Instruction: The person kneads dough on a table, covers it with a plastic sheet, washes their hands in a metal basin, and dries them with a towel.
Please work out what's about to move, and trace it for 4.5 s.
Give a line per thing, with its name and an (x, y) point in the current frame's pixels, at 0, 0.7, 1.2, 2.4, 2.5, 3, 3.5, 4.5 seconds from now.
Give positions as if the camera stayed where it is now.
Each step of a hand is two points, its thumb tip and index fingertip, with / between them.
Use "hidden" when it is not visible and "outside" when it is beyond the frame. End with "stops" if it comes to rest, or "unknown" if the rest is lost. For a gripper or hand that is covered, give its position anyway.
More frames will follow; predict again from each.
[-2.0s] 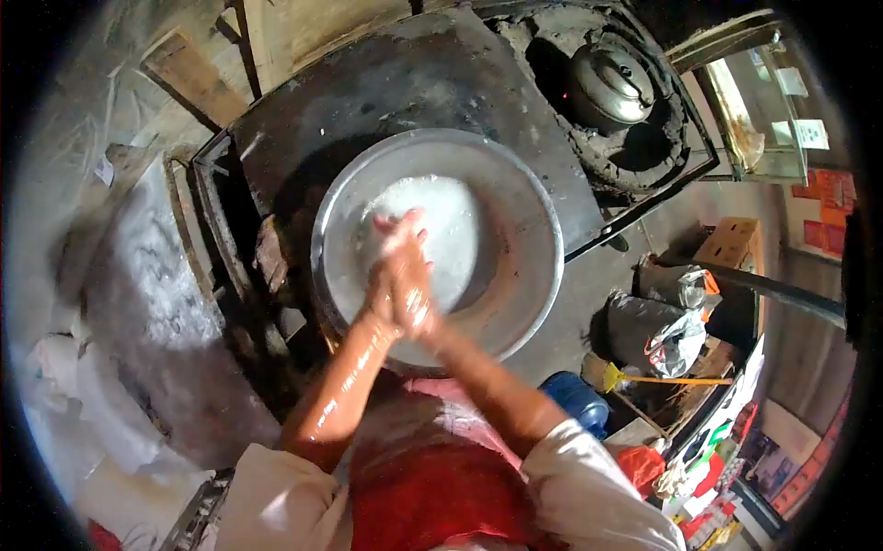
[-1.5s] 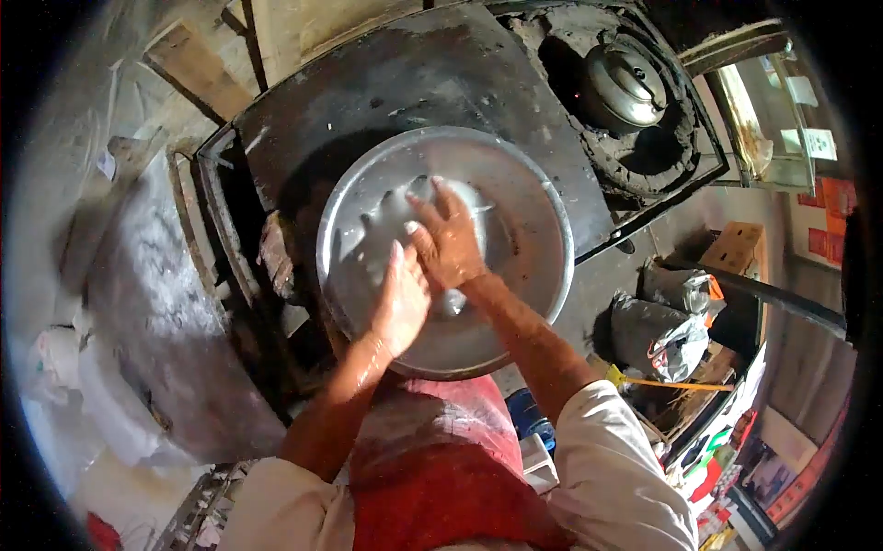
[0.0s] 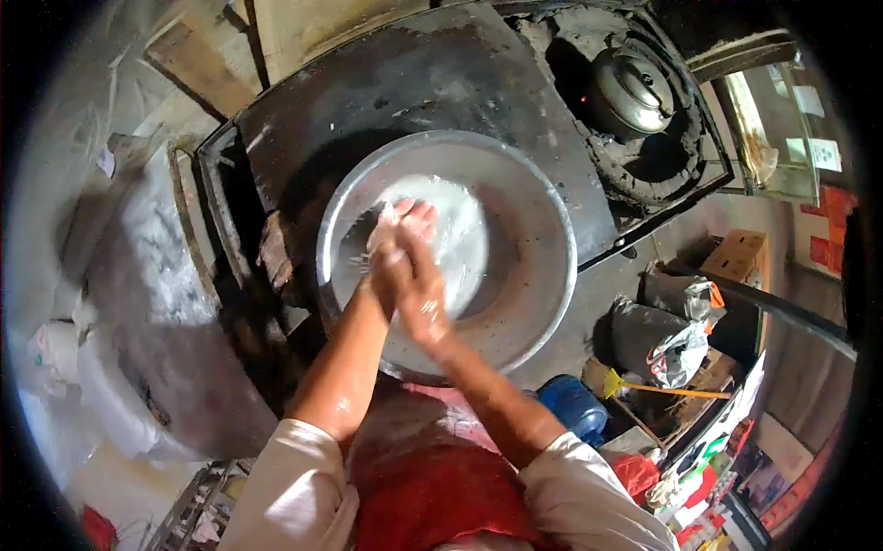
left hand: (438, 246)/(435, 216) (432, 286)/(431, 266) (383, 250)/(400, 231) (413, 258)/(410, 228) (384, 228)/(390, 216) (420, 228)/(455, 226) (407, 216)/(409, 233) (439, 241)/(465, 246)
right hand: (394, 255)/(404, 229) (438, 204)/(438, 175) (386, 253)/(391, 219) (443, 206)/(449, 180) (420, 216)/(418, 207) (415, 221)/(410, 241) (400, 271)/(395, 261) (520, 204)/(468, 168)

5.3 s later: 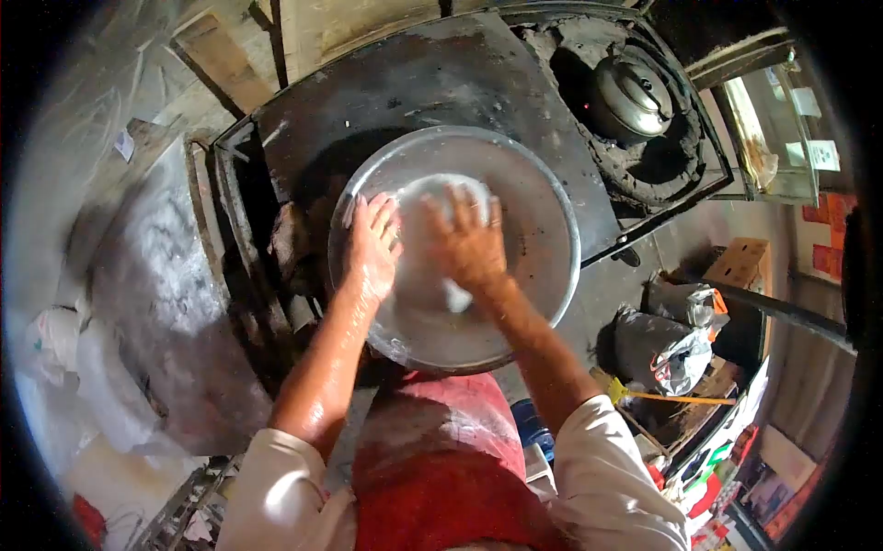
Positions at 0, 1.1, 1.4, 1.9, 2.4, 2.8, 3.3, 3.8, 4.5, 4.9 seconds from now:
left hand: (354, 201)/(385, 198) (384, 226)/(400, 198) (363, 225)/(401, 215) (386, 206)/(431, 203) (402, 216)/(436, 191) (411, 156)/(455, 140) (481, 172)/(479, 162) (420, 251)/(425, 219) (433, 274)/(429, 240) (430, 273)/(426, 239)
right hand: (432, 242)/(431, 201) (408, 244)/(422, 204) (442, 198)/(447, 172) (411, 234)/(414, 208) (473, 179)/(437, 177) (495, 227)/(409, 225) (357, 305)/(373, 285) (454, 193)/(469, 175) (371, 279)/(392, 224) (417, 231)/(420, 208)

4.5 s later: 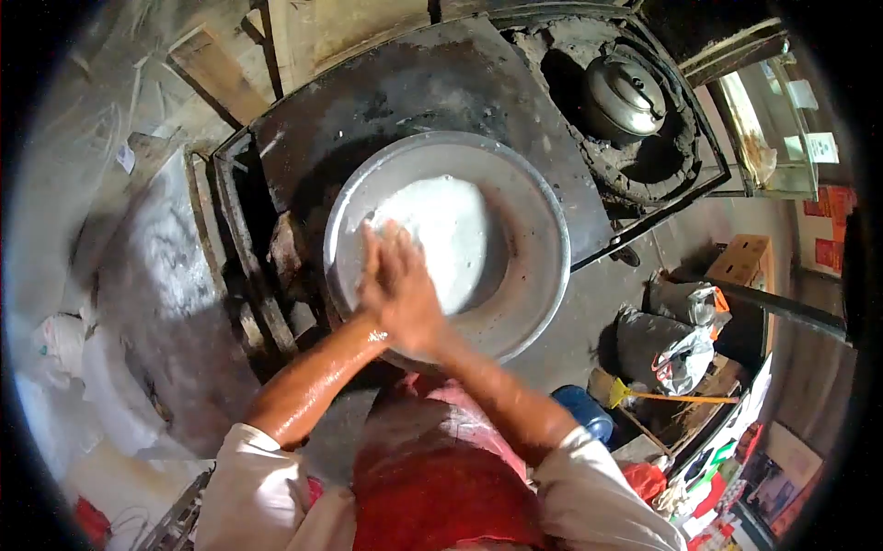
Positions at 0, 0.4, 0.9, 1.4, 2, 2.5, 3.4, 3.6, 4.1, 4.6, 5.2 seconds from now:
round metal basin: (447, 252) (447, 252) (446, 251) (447, 252) (448, 253) (452, 251) (515, 332) (520, 389) (482, 451) (477, 445) (512, 426)
white foam box: (535, 471) (535, 471) (535, 471) (535, 471) (535, 471) (535, 471) (535, 471) (535, 471) (535, 471) (513, 517) (483, 549)
left hand: (426, 279)/(422, 247) (422, 279)/(418, 246) (341, 262)/(325, 244) (330, 318)/(311, 287) (347, 307)/(355, 302) (356, 310)/(360, 307) (438, 403)/(439, 387) (444, 439)/(445, 428) (429, 484)/(426, 476) (425, 479)/(421, 469) (450, 461)/(446, 448)
right hand: (363, 286)/(382, 232) (408, 238)/(412, 216) (382, 274)/(376, 256) (452, 334)/(448, 308) (481, 372)/(481, 341) (446, 365)/(444, 347) (428, 505)/(434, 501) (433, 508)/(439, 505) (461, 513)/(456, 508) (466, 505)/(464, 500) (409, 541)/(409, 535)

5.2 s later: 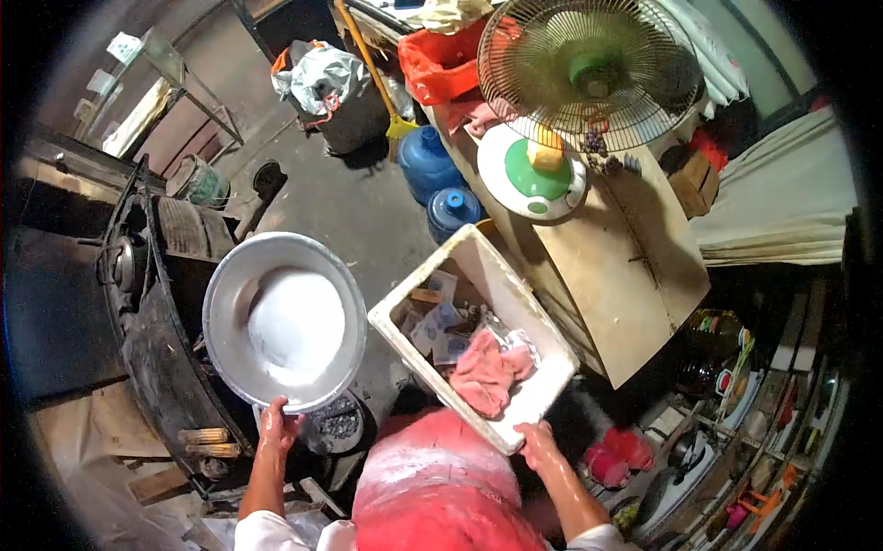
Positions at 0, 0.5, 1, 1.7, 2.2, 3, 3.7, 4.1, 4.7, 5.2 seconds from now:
round metal basin: (284, 322) (396, 312) (426, 286) (466, 258) (466, 269) (293, 343) (160, 373) stops
white foam box: (473, 337) (603, 339) (650, 320) (653, 320) (652, 317) (636, 262) stops
left hand: (284, 398)/(287, 396) (356, 382)/(358, 377) (400, 334)/(399, 332) (475, 295)/(445, 261) (467, 311)/(436, 281) (282, 419)/(287, 410) (171, 419)/(182, 408) (234, 370)/(243, 364) (224, 319)/(227, 322) (226, 318)/(227, 320)
right hand: (517, 427)/(521, 419) (605, 443)/(604, 430) (643, 403)/(639, 396) (641, 402)/(637, 396) (644, 401)/(638, 392) (608, 398)/(594, 397) (517, 420)/(523, 415) (466, 370)/(478, 369) (336, 268)/(348, 267) (348, 280)/(357, 281)

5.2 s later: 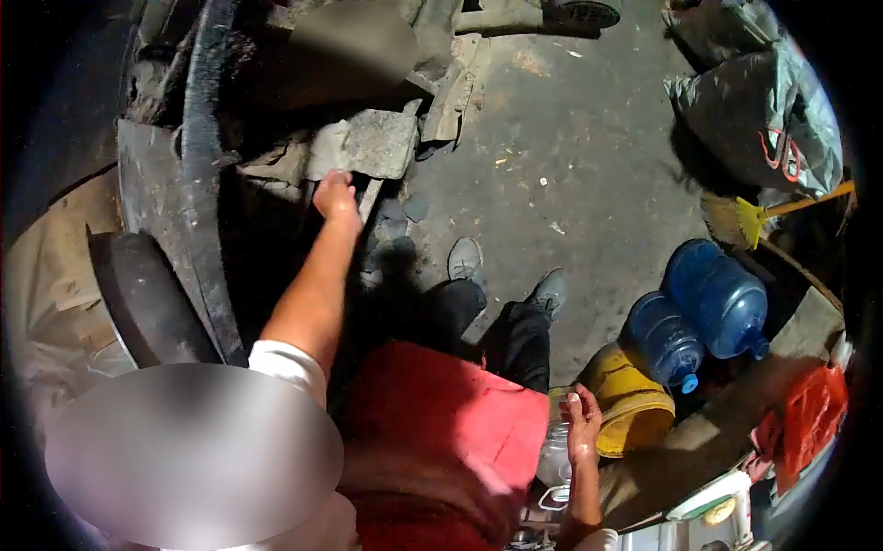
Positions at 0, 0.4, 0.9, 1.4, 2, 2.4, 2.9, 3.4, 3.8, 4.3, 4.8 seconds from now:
round metal basin: (145, 303) (145, 303) (145, 303) (145, 303) (145, 303) (170, 334) (188, 313) (172, 305) (181, 299) (163, 300) (156, 308)
off-white cloth towel: (328, 152) (363, 264) (635, 533) outside outside (167, 392) (172, 377) (173, 349) (173, 353) (166, 320) (164, 371)
left hand: (342, 173)/(341, 169) (432, 347)/(448, 351) outside (433, 498)/(424, 442) outside (174, 398)/(174, 381) (178, 378)/(182, 366) (155, 365)/(155, 352) (140, 345)/(146, 336) (156, 368)/(163, 360) (137, 359)/(138, 348)
right hand: (573, 397)/(575, 388) (544, 400)/(584, 354) (638, 544)/(665, 494) outside/(596, 533) outside (180, 410)/(140, 352) (214, 425)/(198, 400) (234, 426)/(217, 399) (225, 435)/(216, 414) (212, 397)/(197, 371) (203, 416)/(175, 388)

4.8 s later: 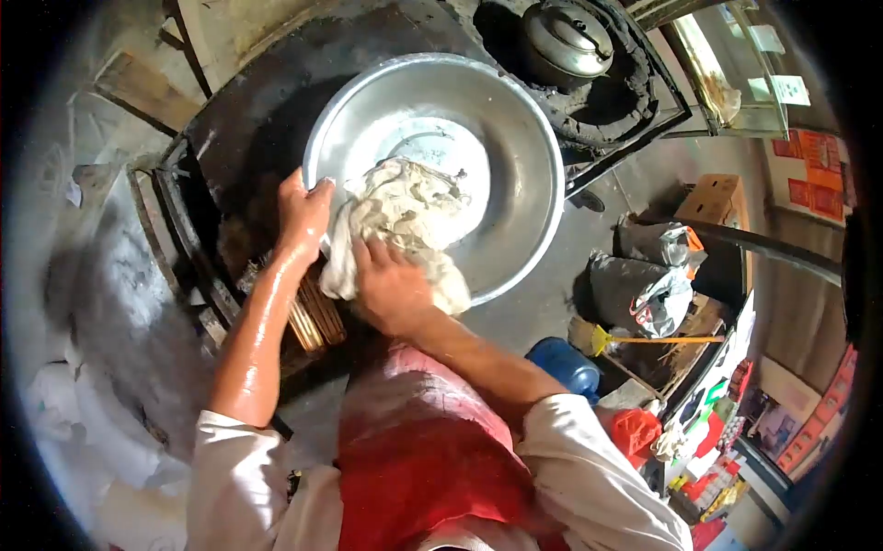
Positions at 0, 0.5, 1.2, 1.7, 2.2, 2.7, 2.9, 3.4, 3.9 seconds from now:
round metal basin: (433, 180) (421, 174) (420, 170) (430, 167) (444, 170) (453, 169) (454, 170) (470, 178) (442, 147)
off-white cloth towel: (396, 225) (408, 221) (412, 228) (590, 203) (375, 160) (375, 155) (461, 209) (342, 99) (578, 296)
left hand: (329, 178)/(331, 169) (337, 236)/(326, 225) (333, 226)/(324, 221) (333, 188)/(328, 172) (341, 200)/(325, 180) (348, 198)/(327, 180) (349, 198)/(320, 181) (367, 195)/(349, 183) (365, 219)/(352, 210)
right hand: (369, 284)/(364, 242) (379, 283)/(376, 261) (415, 287)/(407, 266) (622, 186)/(603, 156) (360, 178)/(368, 126) (368, 176)/(379, 134) (463, 225)/(442, 197) (353, 94)/(351, 87) (572, 280)/(587, 261)

